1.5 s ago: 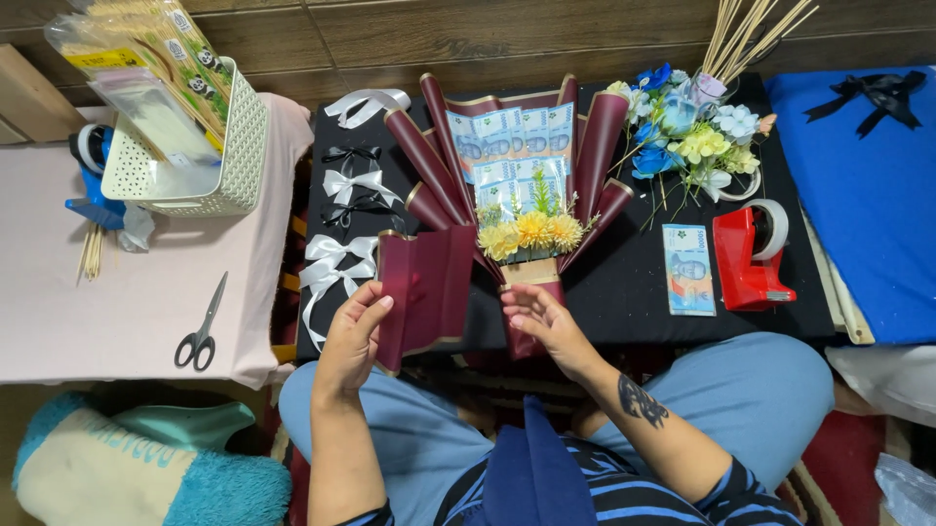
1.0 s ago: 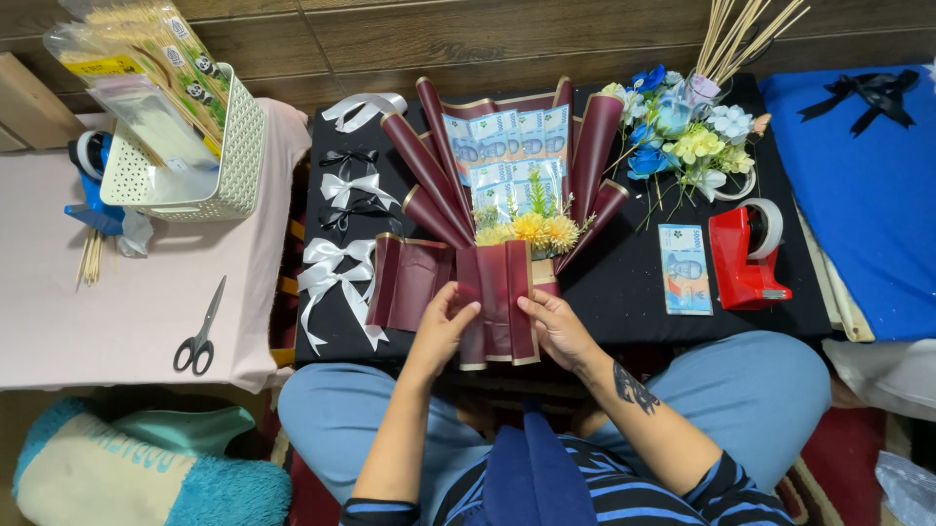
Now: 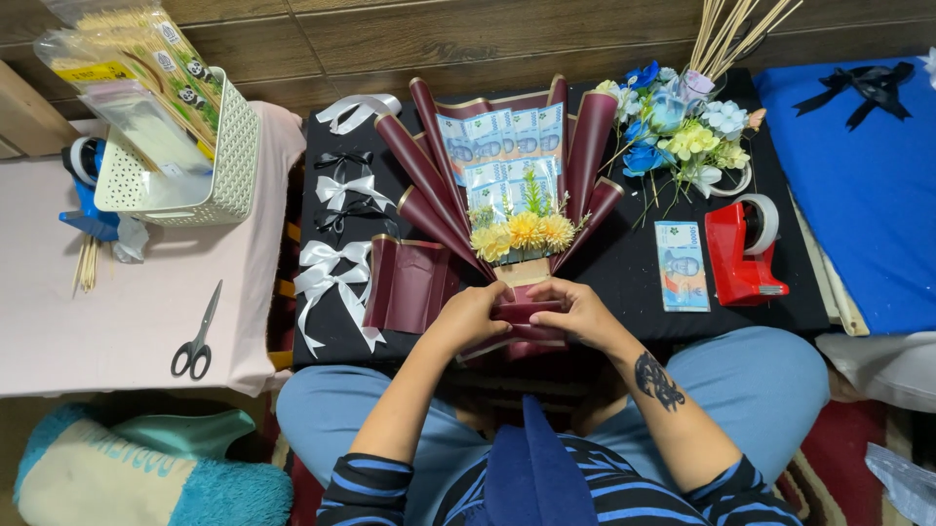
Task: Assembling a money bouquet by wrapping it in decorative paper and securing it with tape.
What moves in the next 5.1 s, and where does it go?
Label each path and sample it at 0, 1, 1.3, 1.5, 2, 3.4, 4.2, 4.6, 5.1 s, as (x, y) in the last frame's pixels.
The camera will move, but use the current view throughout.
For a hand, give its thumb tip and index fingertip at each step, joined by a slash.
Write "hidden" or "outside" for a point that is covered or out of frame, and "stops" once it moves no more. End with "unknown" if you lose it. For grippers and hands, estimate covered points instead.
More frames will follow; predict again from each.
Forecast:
maroon pleated wrapping paper piece: (519, 317) (519, 311) (512, 345) (503, 340) (493, 312) (530, 306) (526, 291) (527, 289) (535, 295)
left hand: (504, 330)/(506, 301) (506, 315)/(502, 310) (505, 347)/(501, 343) (489, 347)/(491, 346) (484, 311)/(475, 305) (525, 307)/(521, 284) (539, 318)/(532, 292) (538, 318)/(533, 291) (544, 323)/(532, 294)
right hand: (532, 323)/(527, 295) (529, 319)/(548, 301) (521, 350)/(512, 341) (516, 343)/(505, 335) (501, 318)/(494, 302) (541, 307)/(534, 287) (540, 303)/(532, 282) (541, 302)/(533, 281) (647, 265)/(651, 245)

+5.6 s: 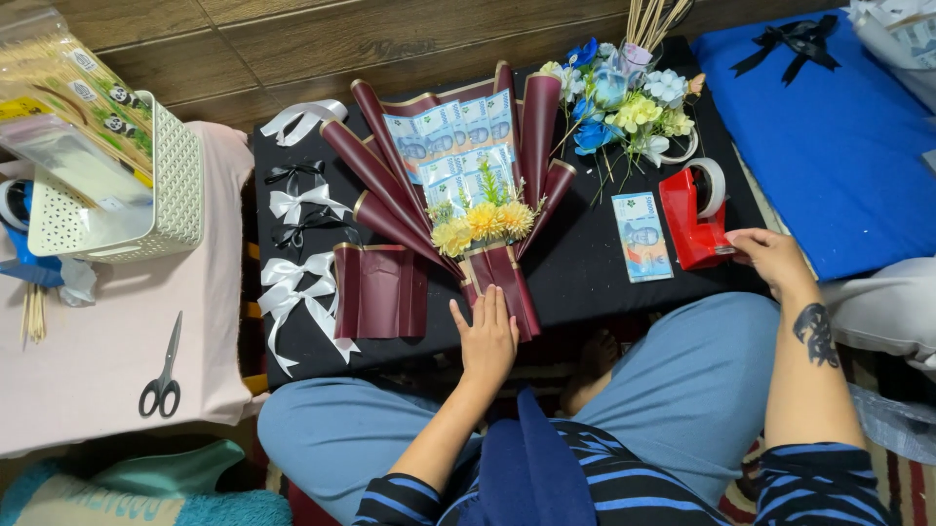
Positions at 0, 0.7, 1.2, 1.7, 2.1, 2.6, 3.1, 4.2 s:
left hand: (511, 319)/(494, 289) (535, 327)/(498, 293) (531, 327)/(500, 293) (531, 328)/(500, 293) (514, 317)/(501, 293) (491, 314)/(489, 283) (492, 315)/(491, 283) (505, 316)/(493, 286)
right hand: (735, 239)/(730, 238) (736, 239)/(736, 245) (736, 256)/(738, 259) (732, 260)/(730, 261) (697, 269)/(699, 266) (521, 297)/(528, 253) (506, 305)/(514, 263) (496, 277)/(497, 272)

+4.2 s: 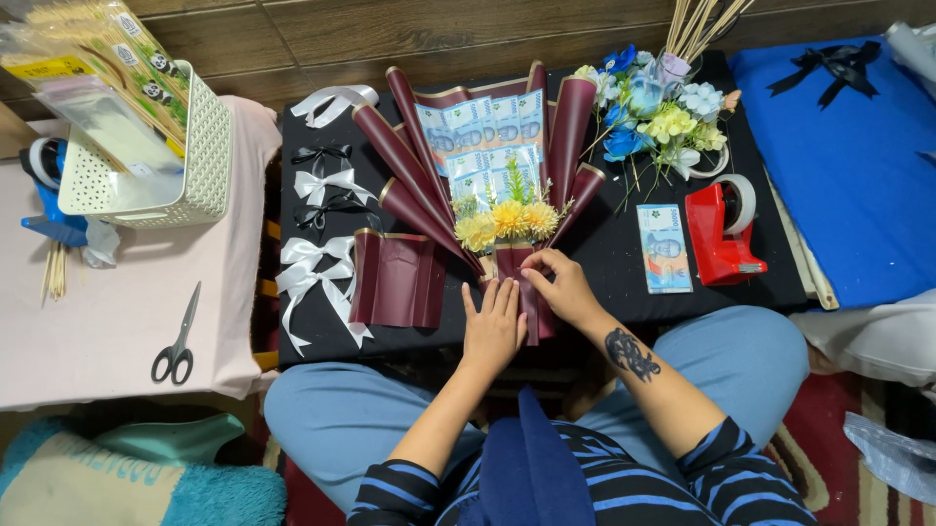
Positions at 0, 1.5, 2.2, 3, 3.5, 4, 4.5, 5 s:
maroon pleated wrapping paper piece: (516, 291) (514, 294) (515, 293) (514, 295) (515, 295) (549, 285) (593, 278) (468, 304)
maroon pleated wrapping paper piece: (398, 279) (398, 279) (398, 279) (398, 279) (399, 283) (362, 286) (364, 299) (343, 298)
white satin ribbon bow: (320, 254) (320, 254) (320, 254) (320, 254) (320, 254) (396, 262) (408, 273) (383, 275)
left hand: (524, 315)/(515, 283) (523, 315)/(515, 285) (523, 315)/(515, 284) (434, 289)/(428, 270) (369, 287)/(359, 280) (378, 261)/(386, 255) (337, 302)/(303, 304) (316, 301)/(289, 301)
right hand: (520, 274)/(521, 269) (516, 271)/(518, 271) (515, 273)/(524, 255) (525, 281)/(534, 279) (530, 278)/(536, 265) (562, 267)/(569, 254) (607, 268)/(611, 255) (489, 287)/(480, 279)

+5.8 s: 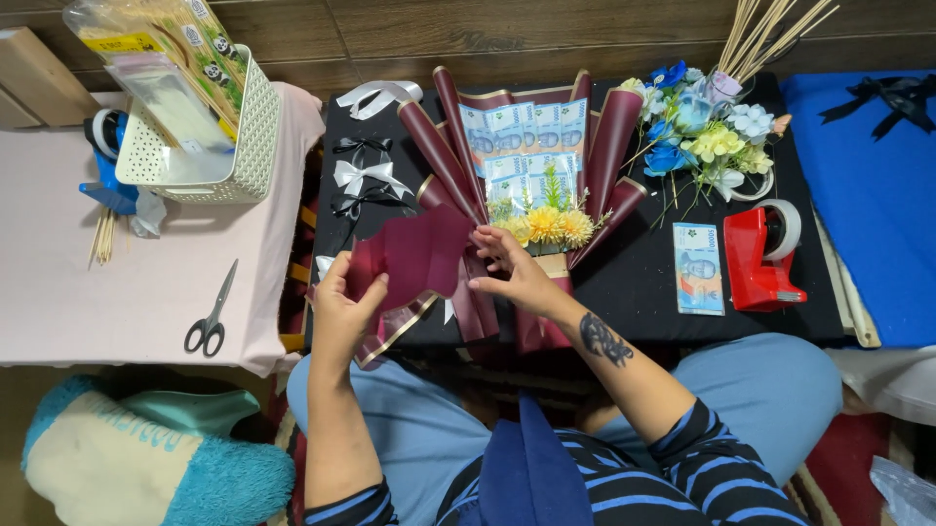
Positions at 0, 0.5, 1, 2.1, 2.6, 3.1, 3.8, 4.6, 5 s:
maroon pleated wrapping paper piece: (411, 259) (480, 276) (500, 287) (548, 300) (555, 302) stops
wide maroon pleated wrapping paper piece: (392, 321) (372, 299) stops
left hand: (393, 279)/(384, 267) (473, 275)/(466, 263) (509, 294)/(489, 267) (550, 333)/(549, 300) (548, 328)/(551, 297) (544, 329)/(547, 285) (546, 328)/(554, 287) (545, 336)/(553, 296) (546, 340)/(553, 298)
right hand: (469, 288)/(479, 231) (498, 280)/(503, 271) (513, 279)/(527, 241) (557, 321)/(566, 316) (566, 302)/(565, 283) (568, 303)/(560, 278) (564, 304)/(559, 279) (564, 306)/(550, 277) (722, 254)/(721, 248)

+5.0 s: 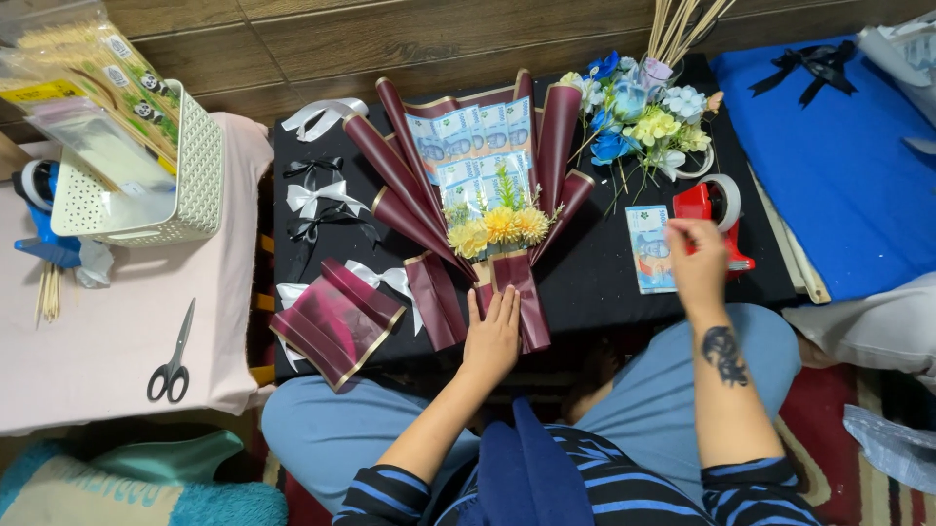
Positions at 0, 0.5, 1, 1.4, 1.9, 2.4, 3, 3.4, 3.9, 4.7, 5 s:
left hand: (515, 337)/(516, 295) (510, 331)/(510, 292) (512, 331)/(511, 292) (512, 331)/(511, 292) (512, 330)/(511, 292) (508, 335)/(514, 295) (508, 332)/(513, 292) (506, 332)/(513, 293) (506, 331)/(513, 294) (510, 327)/(507, 285) (438, 301)/(421, 304)
right hand: (667, 232)/(666, 226) (743, 253)/(737, 254) (746, 252)/(748, 256) (744, 268)/(748, 277) (738, 275)/(741, 276) (663, 274)/(667, 269) (510, 274)/(509, 272) (508, 275)/(508, 273) (507, 276)/(508, 274) (505, 279)/(530, 269) (512, 277)/(529, 272)

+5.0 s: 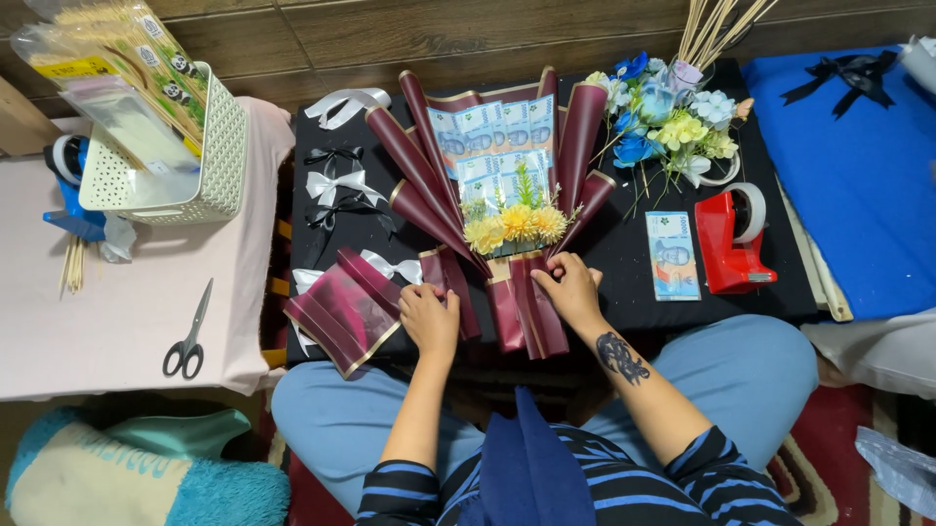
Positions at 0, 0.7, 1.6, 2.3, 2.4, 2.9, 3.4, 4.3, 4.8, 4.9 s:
maroon pleated wrapping paper piece: (449, 291) (496, 298) (503, 301) (437, 296) (447, 306) stops
maroon pleated wrapping paper piece: (537, 304) (540, 297) (541, 295) (623, 281) (622, 280) (620, 283) (627, 279) stops
wide maroon pleated wrapping paper piece: (348, 310) (348, 310) (348, 310) (348, 310) (348, 310) (361, 307) (432, 283) (528, 299) stops
left hand: (454, 294)/(437, 296) (486, 301)/(471, 284) (499, 311)/(497, 278) (444, 304)/(430, 280) (420, 297)/(404, 281) (331, 318)/(319, 325) (444, 270)/(449, 264) (509, 306)/(495, 294) (518, 308)/(517, 280) (515, 309)/(516, 279)
right hand: (531, 276)/(549, 271) (539, 264)/(546, 241) (527, 275)/(531, 254) (618, 262)/(623, 247) (617, 260)/(624, 244) (610, 241)/(620, 237) (556, 258)/(546, 255) (544, 275)/(547, 263) (547, 279)/(548, 249) (547, 285)/(554, 249)

